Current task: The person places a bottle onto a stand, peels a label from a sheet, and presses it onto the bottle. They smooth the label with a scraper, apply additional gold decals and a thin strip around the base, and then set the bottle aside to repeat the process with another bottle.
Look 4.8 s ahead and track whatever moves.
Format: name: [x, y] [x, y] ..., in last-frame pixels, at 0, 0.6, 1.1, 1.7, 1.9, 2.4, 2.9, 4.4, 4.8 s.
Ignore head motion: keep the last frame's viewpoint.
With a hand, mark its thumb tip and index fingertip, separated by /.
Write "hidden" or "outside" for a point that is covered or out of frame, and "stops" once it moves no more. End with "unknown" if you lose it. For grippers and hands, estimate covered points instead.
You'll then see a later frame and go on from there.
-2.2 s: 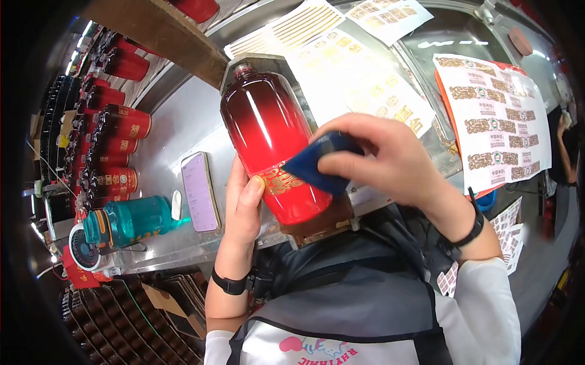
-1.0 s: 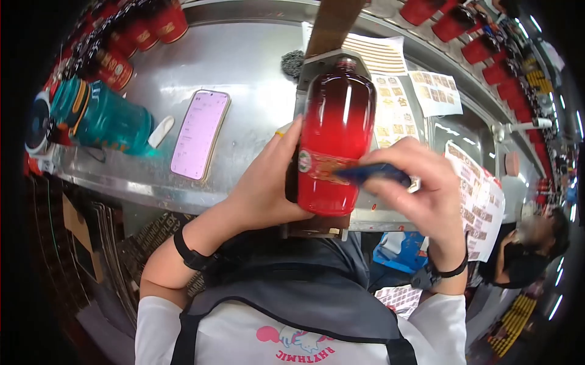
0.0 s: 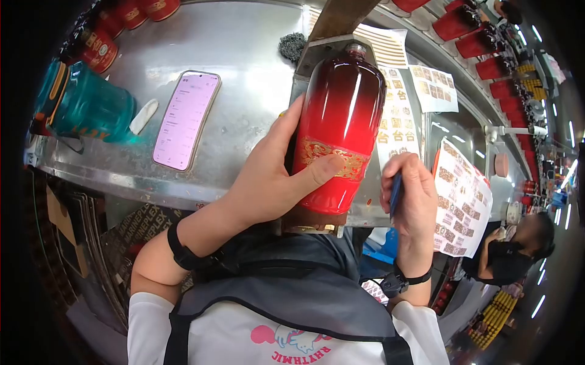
blue scraper: [396, 193] [370, 200] [368, 200] [379, 202] [374, 202] [398, 157] [397, 165] [354, 197] [337, 185]
left hand: [342, 164]/[315, 99] [336, 162]/[314, 98] [322, 149]/[309, 102] [319, 165]/[298, 102] [316, 164]/[299, 101] [321, 164]/[302, 102] [322, 196]/[293, 98] [312, 212]/[302, 104] [314, 207]/[302, 100]
right hand: [410, 158]/[391, 160] [347, 174]/[370, 119] [349, 172]/[368, 118] [365, 173]/[368, 125] [354, 174]/[366, 124] [398, 153]/[404, 119] [391, 158]/[400, 137] [368, 214]/[352, 189] [368, 205]/[351, 175]

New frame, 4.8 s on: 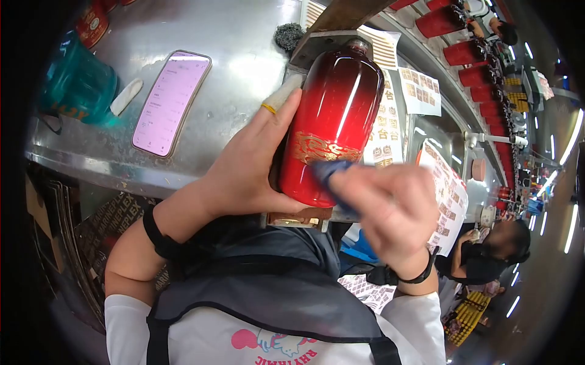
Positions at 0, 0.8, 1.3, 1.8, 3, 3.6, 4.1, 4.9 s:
blue scraper: [334, 178] [383, 185] [346, 201] [350, 196] [333, 185] [323, 186] [305, 203] [364, 187]
left hand: [302, 201]/[302, 89] [326, 202]/[338, 94] [320, 200]/[326, 97] [321, 200]/[326, 95] [324, 200]/[320, 93] [323, 198]/[318, 97] [319, 195]/[315, 96] [313, 204]/[306, 89]
right hand: [363, 199]/[351, 169] [374, 194]/[385, 170] [357, 227]/[355, 198] [354, 225]/[352, 198] [346, 208]/[335, 174] [355, 199]/[337, 164] [336, 226]/[313, 199] [368, 212]/[362, 180]

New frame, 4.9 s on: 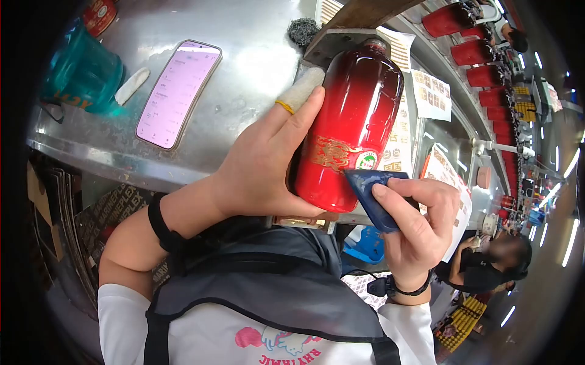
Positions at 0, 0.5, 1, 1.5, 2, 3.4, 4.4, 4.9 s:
blue scraper: [377, 193] [348, 204] [346, 198] [345, 201] [387, 173] [359, 185] [388, 175] [401, 164]
left hand: [322, 207]/[323, 88] [322, 199]/[334, 101] [322, 199]/[333, 105] [322, 195]/[331, 104] [326, 198]/[334, 104] [321, 209]/[321, 81] [308, 200]/[326, 86] [341, 227]/[315, 87]
right hand: [379, 219]/[376, 187] [354, 230]/[340, 202] [357, 223]/[344, 191] [353, 225]/[342, 193] [374, 178]/[397, 156] [382, 207]/[379, 177] [386, 174]/[397, 162] [399, 173]/[405, 164]

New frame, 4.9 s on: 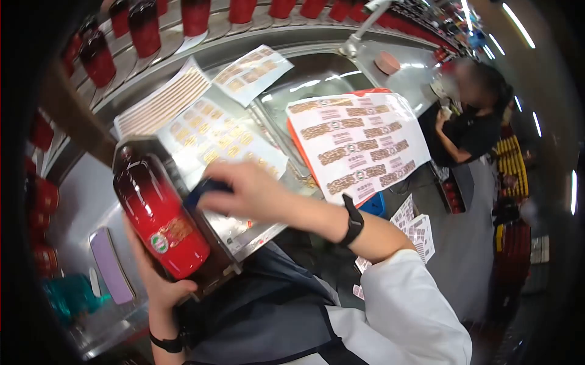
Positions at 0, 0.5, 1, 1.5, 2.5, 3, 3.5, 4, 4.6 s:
red glass bottle: [158, 215] [156, 218] [154, 228] [158, 226] [138, 223] [147, 221] [158, 216] stops
blue scraper: [207, 192] [407, 116] [401, 109] [384, 91] [186, 239] [204, 222] hidden hidden hidden
small gold text label: hidden hidden hidden [368, 88] [173, 264] [183, 260] [188, 257] stops
left hand: [190, 283]/[131, 212] [133, 258]/[127, 216] [126, 255]/[127, 223] [130, 252]/[127, 219] [179, 264]/[118, 218] [174, 260]/[124, 219] [166, 257]/[129, 216] stops
right hand: [209, 201]/[215, 184] [396, 94]/[397, 106] [386, 99]/[386, 87] [364, 83]/[364, 82] [182, 260]/[170, 233] [192, 249]/[184, 215] [194, 248]/[186, 206] stops

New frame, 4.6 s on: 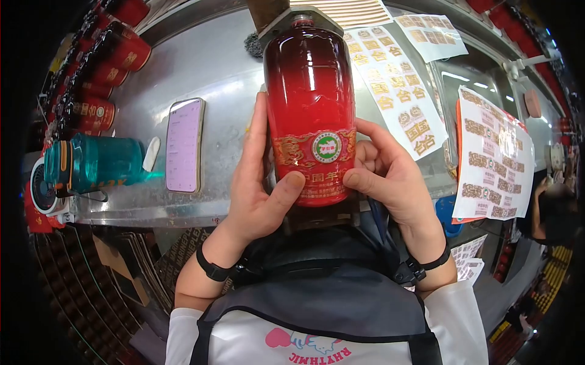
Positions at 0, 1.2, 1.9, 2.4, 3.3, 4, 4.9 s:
red glass bottle: [311, 114] [311, 116] [309, 115] [295, 113] [296, 121] [307, 129] [291, 126]
blue scraper: hidden [396, 173] [411, 163] [319, 223] [318, 249] [391, 166] [349, 199]
left hand: [300, 170]/[263, 97] [302, 171]/[264, 99] [331, 221]/[259, 100] [321, 194]/[263, 103] [321, 195]/[266, 108] [321, 201]/[259, 106] [321, 203]/[258, 108]
right hand: [338, 177]/[342, 123] [401, 123]/[370, 118] [396, 174]/[393, 151] [350, 237]/[316, 220] [350, 248]/[327, 229] [379, 183]/[381, 164] [347, 217]/[324, 186]

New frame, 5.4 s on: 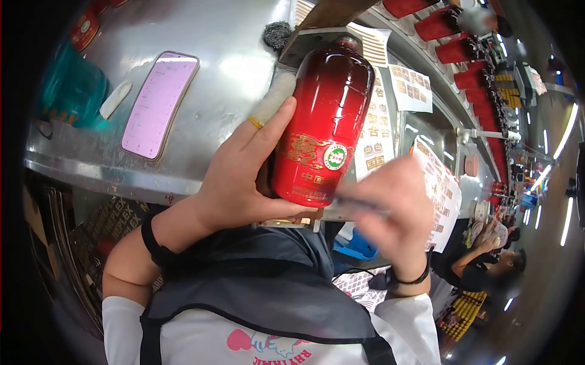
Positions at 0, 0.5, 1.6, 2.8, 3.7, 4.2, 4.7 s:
blue scraper: [362, 205] [350, 159] [400, 179] [425, 231] [395, 189] [390, 189] [397, 177]
small gold text label: [314, 184] [306, 187] [297, 190] hidden [305, 184] stops
gold two-character decal: hidden hidden [372, 158] [382, 185] [399, 153] [387, 129] [357, 112]
gold two-character decal: hidden hidden [381, 161] [402, 193] [373, 165] [371, 171] [381, 154]
left hand: [301, 206]/[295, 99] [308, 207]/[306, 84] [328, 117]/[321, 35] [381, 208]/[412, 146] [390, 143]/[375, 136] [383, 121]/[370, 122] [357, 86]/[354, 80]
right hand: [352, 206]/[353, 191] [363, 161]/[364, 143] [383, 155]/[394, 148] [414, 189]/[413, 174] [383, 158]/[383, 155] [381, 161]/[391, 147] [388, 147]/[405, 129]

